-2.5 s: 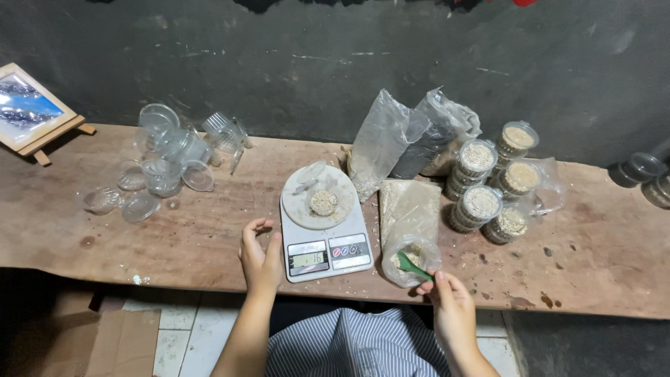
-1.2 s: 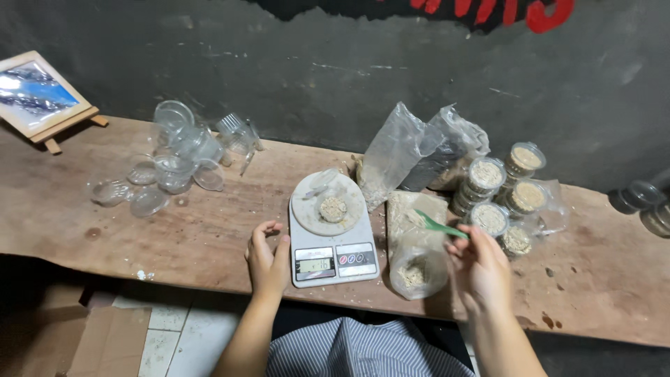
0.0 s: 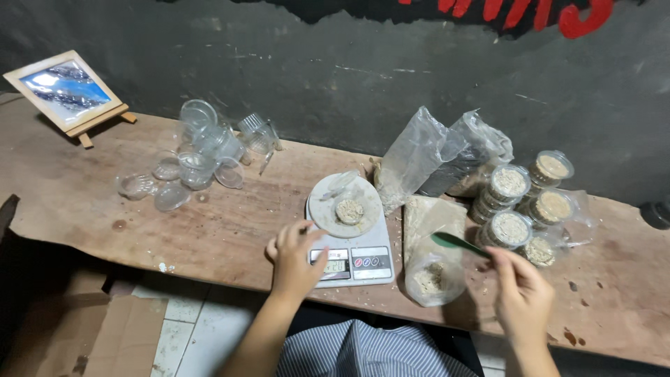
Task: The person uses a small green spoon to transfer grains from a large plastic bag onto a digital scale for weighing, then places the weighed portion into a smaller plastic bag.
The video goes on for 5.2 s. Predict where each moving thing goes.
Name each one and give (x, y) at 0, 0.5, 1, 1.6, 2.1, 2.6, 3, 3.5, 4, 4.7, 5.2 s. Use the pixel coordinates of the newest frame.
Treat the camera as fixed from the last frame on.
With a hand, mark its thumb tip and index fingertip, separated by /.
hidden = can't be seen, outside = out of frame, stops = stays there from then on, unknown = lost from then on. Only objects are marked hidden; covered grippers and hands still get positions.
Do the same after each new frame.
small green plastic spoon: (459, 243) (473, 271) (473, 280) (465, 283) (451, 275) (440, 270) (423, 261) (421, 240) (439, 266) (432, 281) (432, 279)
left hand: (326, 250)/(326, 236) (314, 257)/(300, 226) (353, 273)/(341, 235) (341, 270)/(329, 233) (297, 219)/(292, 212) (295, 212)/(292, 209) (286, 211)/(287, 207) (283, 212)/(280, 203) (281, 212)/(277, 204) stops
right hand: (498, 258)/(491, 248) (511, 285)/(502, 278) (514, 294)/(504, 287) (501, 297)/(494, 293) (457, 301)/(457, 289) (445, 290)/(443, 276) (436, 286)/(426, 266) (427, 263)/(425, 252) (448, 286)/(446, 274) (453, 290)/(444, 285) (447, 290)/(441, 279)

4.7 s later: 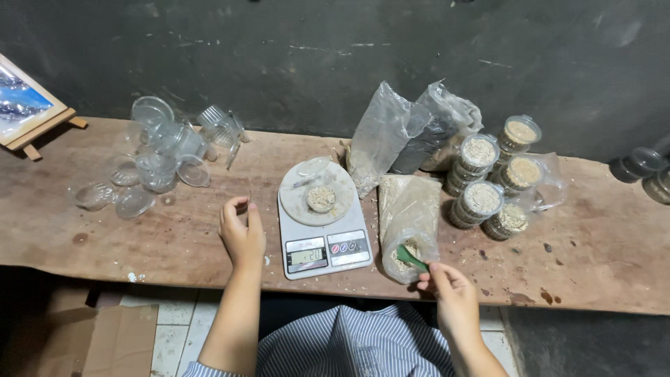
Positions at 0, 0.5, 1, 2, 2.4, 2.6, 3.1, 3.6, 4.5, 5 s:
small green plastic spoon: (412, 261) (412, 259) (414, 242) (419, 243) (420, 253) (414, 255) (424, 252) (416, 259) (412, 250) (418, 260)
left hand: (250, 208)/(245, 201) (249, 206)/(245, 200) (249, 209)/(244, 202) (250, 208)/(246, 203) (251, 208)/(247, 201) (251, 208)/(247, 201) (250, 209)/(246, 202) (260, 217)/(256, 206) (399, 236)/(369, 202) (395, 237)/(372, 203)
right hand: (433, 267)/(425, 263) (428, 268)/(422, 258) (425, 258)/(421, 244) (433, 272)/(424, 250) (438, 264)/(430, 254) (432, 260)/(423, 253) (439, 279)/(437, 265) (433, 266)/(425, 261) (423, 257)/(417, 250) (433, 271)/(426, 261)

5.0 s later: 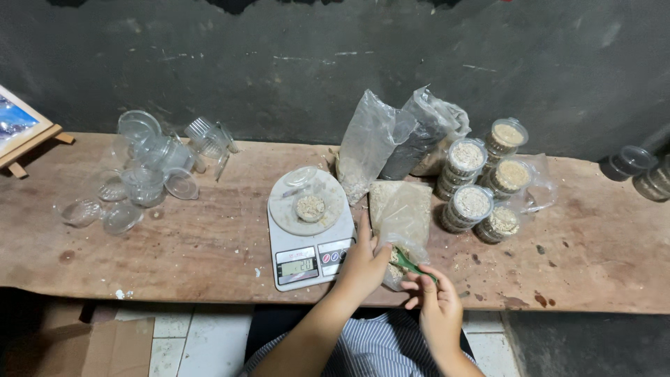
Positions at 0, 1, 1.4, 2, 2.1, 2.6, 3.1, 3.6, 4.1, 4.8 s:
small green plastic spoon: (411, 266) (414, 267) (419, 264) (410, 255) (411, 256) (410, 258) (411, 260) (421, 266) (447, 263) (372, 190)
left hand: (387, 245)/(364, 211) (391, 252)/(366, 223) (390, 250)/(365, 222) (388, 248)/(365, 222) (387, 248)/(365, 220) (386, 247)/(365, 221) (389, 250)/(370, 222) (389, 252)/(372, 225) (276, 196)/(270, 177) (213, 218)/(206, 204)
right hand: (427, 277)/(419, 267) (440, 276)/(429, 268) (445, 275)/(435, 267) (430, 263)/(420, 256) (431, 265)/(421, 257) (433, 268)/(423, 260) (432, 270)/(423, 262) (450, 279)/(440, 270) (484, 279)/(470, 270) (405, 195)/(394, 190)

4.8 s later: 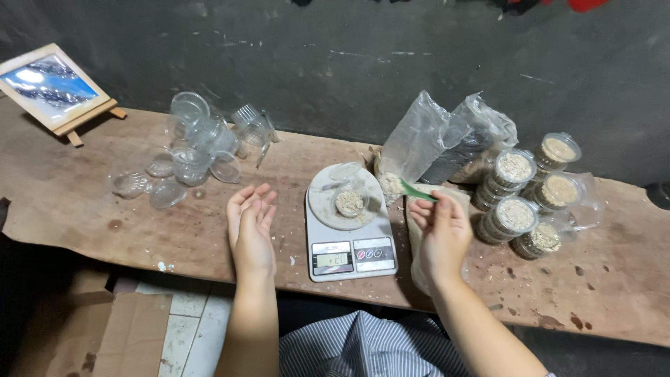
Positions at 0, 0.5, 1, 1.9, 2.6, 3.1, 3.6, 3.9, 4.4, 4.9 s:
small green plastic spoon: (412, 192) (381, 192) (462, 271) (442, 260) (456, 277) (447, 278) (444, 275) (450, 266) (437, 272) (441, 279)
left hand: (257, 203)/(250, 188) (255, 210)/(251, 196) (271, 216)/(264, 206) stops
right hand: (448, 200)/(435, 194) (397, 219)/(388, 210) (487, 279)/(480, 269) (468, 268)/(456, 260) (489, 283)/(479, 280) (474, 283)/(463, 278) (474, 280)/(461, 277) (472, 277)/(465, 269) (459, 284)/(448, 276) (472, 280)/(457, 278)

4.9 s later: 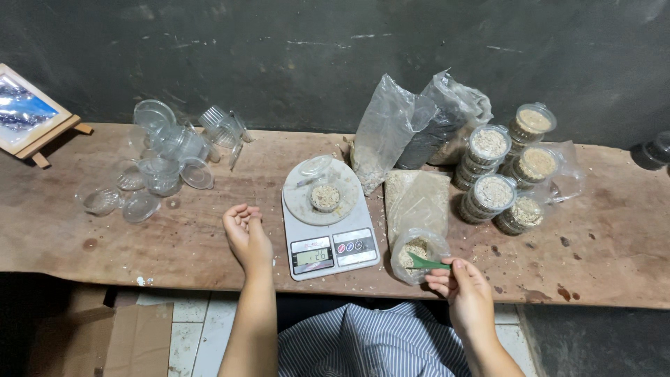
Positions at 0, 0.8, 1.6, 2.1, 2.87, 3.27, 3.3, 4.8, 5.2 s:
small green plastic spoon: (427, 264) (447, 250) (350, 185) (333, 194) (331, 192) (408, 210) (417, 218) (429, 260) (428, 258)
right hand: (458, 262)/(443, 261) (489, 249)/(474, 248) (380, 179)/(368, 180) (353, 213)/(338, 206) (351, 202)/(341, 200) (440, 221)/(429, 213) (455, 226)/(445, 218) (452, 251)/(441, 256) (460, 249)/(448, 251)

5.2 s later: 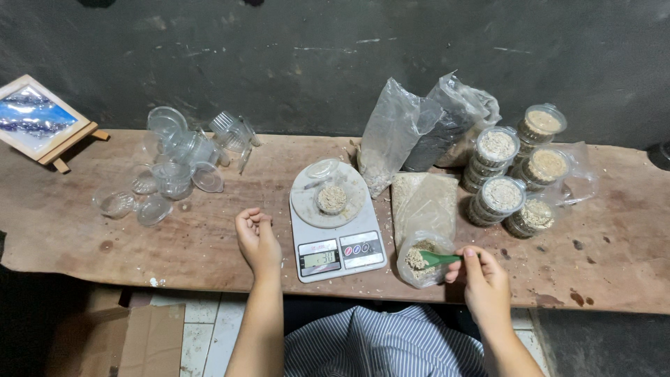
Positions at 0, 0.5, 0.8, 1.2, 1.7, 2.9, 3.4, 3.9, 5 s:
small green plastic spoon: (437, 260) (447, 257) (452, 256) (449, 224) (364, 180) (439, 249) (432, 256) (451, 252) (454, 229)
right hand: (468, 251)/(456, 253) (485, 251)/(473, 253) (491, 251)/(478, 252) (489, 216)/(475, 217) (400, 166)/(389, 170) (457, 258)/(450, 249) (458, 248)/(445, 252) (491, 247)/(476, 250) (493, 224)/(480, 226)

